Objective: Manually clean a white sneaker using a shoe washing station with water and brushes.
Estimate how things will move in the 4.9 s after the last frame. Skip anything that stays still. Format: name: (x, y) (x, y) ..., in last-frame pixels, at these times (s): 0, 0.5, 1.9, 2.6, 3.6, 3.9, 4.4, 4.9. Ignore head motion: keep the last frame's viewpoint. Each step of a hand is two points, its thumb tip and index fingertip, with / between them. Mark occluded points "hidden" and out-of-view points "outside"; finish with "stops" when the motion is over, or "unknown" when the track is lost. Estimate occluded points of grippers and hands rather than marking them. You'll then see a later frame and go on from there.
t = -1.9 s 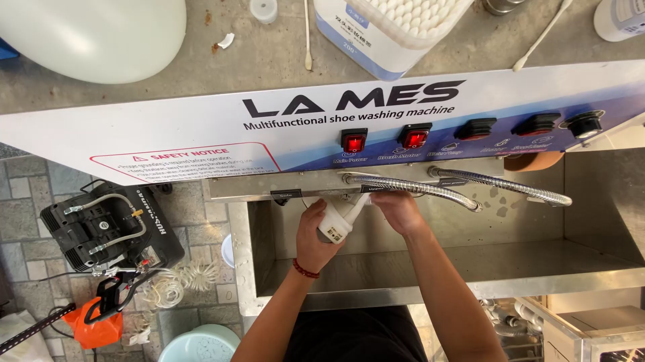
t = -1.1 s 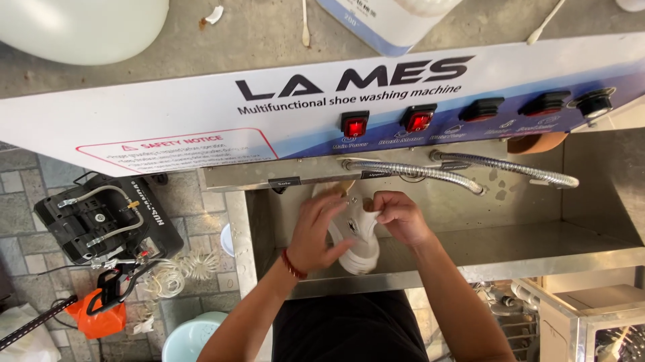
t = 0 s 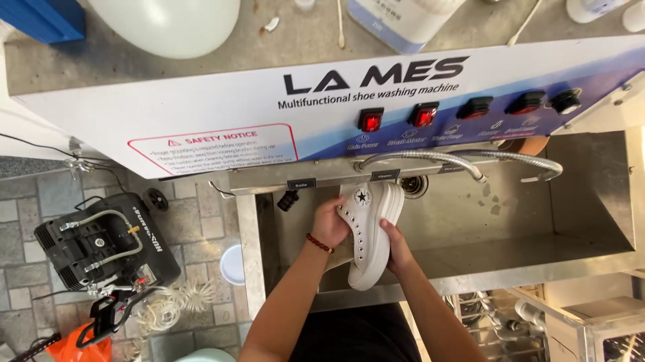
white high-top sneaker: (371, 229) (367, 207) (386, 213) (391, 195) (393, 189) (376, 192) (365, 194) (374, 204)
left hand: (342, 197)/(354, 190) (314, 172)/(326, 157) (372, 201)/(376, 186) (368, 184)/(367, 184) (370, 186)/(373, 168) (347, 167)/(345, 169) (343, 172)/(348, 167) (326, 173)/(343, 164)
right hand: (383, 220)/(370, 215) (380, 187)/(364, 187) (400, 203)/(386, 191) (589, 206)/(513, 237) (394, 263)/(392, 231) (390, 201)/(402, 180) (357, 200)/(365, 179) (386, 202)/(371, 197)

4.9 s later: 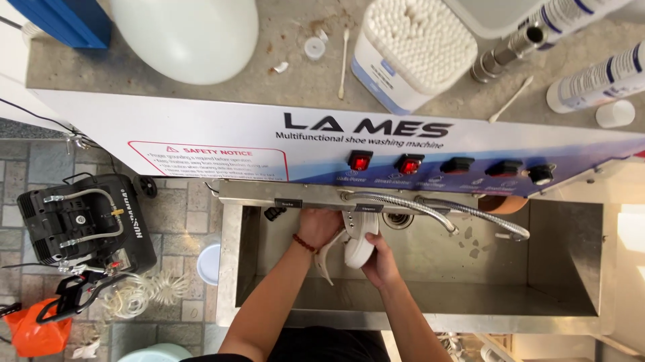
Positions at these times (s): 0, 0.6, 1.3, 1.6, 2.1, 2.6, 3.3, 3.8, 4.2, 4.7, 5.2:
left hand: (319, 196)/(337, 190) (303, 196)/(329, 183) (301, 193)/(339, 184) (301, 186)/(321, 173) (301, 196)/(332, 190) (332, 190)/(334, 184) (343, 205)/(341, 192) (327, 198)/(337, 191) (330, 210)/(338, 199) (327, 218)/(346, 204) (321, 210)/(336, 199)
right hand: (371, 233)/(358, 226) (372, 255)/(365, 230) (362, 269)/(363, 236) (357, 251)/(352, 230) (351, 272)/(357, 241) (353, 257)/(360, 226) (373, 271)/(375, 230) (376, 265)/(371, 229) (361, 275)/(370, 235) (359, 244)/(358, 226) (343, 246)/(368, 216)

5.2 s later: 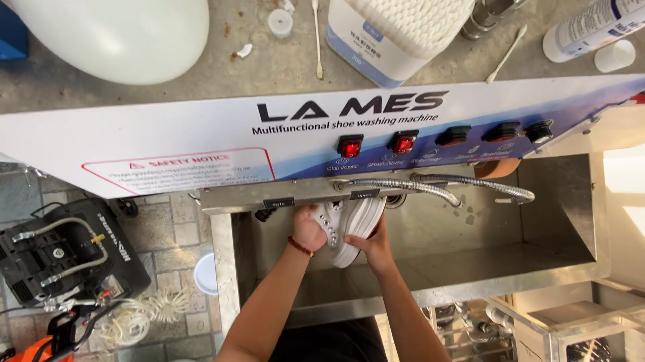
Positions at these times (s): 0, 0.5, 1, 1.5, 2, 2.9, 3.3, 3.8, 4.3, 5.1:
white high-top sneaker: (352, 227) (371, 244) (367, 226) (357, 217) (358, 215) (364, 207) (351, 203) (329, 210) (340, 213) (359, 232)
left hand: (316, 207)/(329, 193) (335, 235)/(347, 230) (352, 248)/(357, 244) (336, 205)/(337, 195) (341, 215)/(342, 190) (344, 208)/(344, 185) (332, 194)/(330, 181) (292, 184)/(310, 180) (315, 207)/(321, 191) (339, 238)/(346, 220)
right hand: (345, 241)/(365, 205) (370, 266)/(383, 227) (402, 224)/(375, 221) (378, 205)/(368, 197) (379, 205)/(367, 195) (384, 200)/(373, 191) (375, 183)/(355, 185) (352, 200)/(347, 191) (354, 214)/(360, 190) (384, 256)/(387, 225)

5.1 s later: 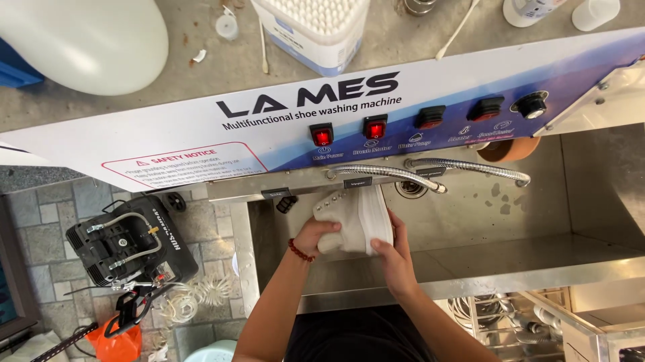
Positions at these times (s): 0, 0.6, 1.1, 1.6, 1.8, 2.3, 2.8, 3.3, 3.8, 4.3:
white high-top sneaker: (356, 218) (349, 200) (357, 207) (361, 194) (362, 193) (363, 192) (361, 201) (350, 207) (354, 198) (357, 218)
left hand: (338, 225)/(348, 207) (323, 197)/(331, 195) (340, 205)/(348, 197) (334, 193)/(332, 173) (340, 195)/(337, 171) (335, 184)/(333, 169) (333, 204)/(330, 177) (318, 203)/(335, 192) (319, 188)/(329, 168) (320, 216)/(349, 202)
right hand: (375, 241)/(383, 210) (362, 204)/(371, 186) (374, 196)/(371, 183) (380, 177)/(366, 174) (379, 181)/(365, 173) (385, 168)/(367, 169) (392, 177)/(367, 177) (377, 217)/(366, 186) (384, 193)/(369, 186) (391, 244)/(381, 206)

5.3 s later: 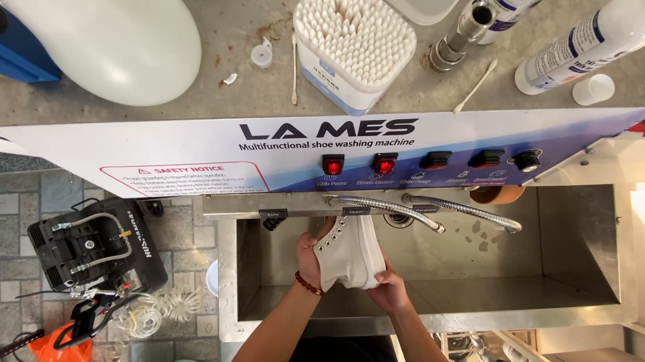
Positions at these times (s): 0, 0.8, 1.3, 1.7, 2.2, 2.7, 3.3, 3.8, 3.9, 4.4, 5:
white high-top sneaker: (349, 250) (355, 259) (360, 259) (363, 251) (358, 268) (353, 255) (352, 262) (352, 271) (358, 271) (379, 280) (405, 315)
left hand: (314, 237)/(342, 212) (319, 250)/(350, 222) (327, 232)/(329, 225) (335, 190)/(337, 189) (308, 194)/(320, 190) (323, 201)/(326, 190) (333, 224)/(316, 212) (336, 237)/(333, 240) (335, 240)/(333, 241) (355, 275)/(354, 273) (383, 326)/(383, 324)
right hand: (379, 278)/(364, 242) (384, 294)/(370, 255) (388, 276)/(368, 266) (392, 264)/(359, 257) (391, 289)/(360, 281) (384, 268)/(346, 264) (383, 278)/(353, 277) (382, 284)/(352, 289) (389, 286)/(354, 285) (414, 294)/(385, 289) (438, 304)/(410, 308)

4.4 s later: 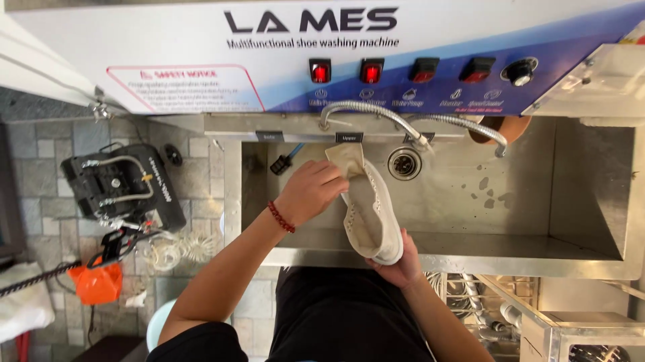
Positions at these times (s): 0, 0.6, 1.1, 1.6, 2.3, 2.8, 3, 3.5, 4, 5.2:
white high-top sneaker: (369, 206) (388, 233) (377, 217) (380, 213) (370, 220) (367, 217) (366, 216) (365, 212) (365, 215) (375, 202)
left hand: (343, 192)/(341, 189) (358, 225)/(359, 224) (287, 210)/(288, 210) (327, 217)/(322, 216) (356, 224)/(353, 221) (344, 215)/(343, 215) (349, 215)/(348, 216) (350, 209)/(354, 209) (358, 221)/(354, 222) (315, 168)/(318, 168)
right hand: (405, 227)/(377, 222) (426, 235)/(398, 237) (422, 233)/(393, 232) (425, 232)/(392, 225) (407, 237)/(372, 226) (413, 226)/(379, 218) (412, 225)/(378, 218) (404, 234)/(369, 223) (406, 236)/(370, 227) (405, 225)/(375, 217)

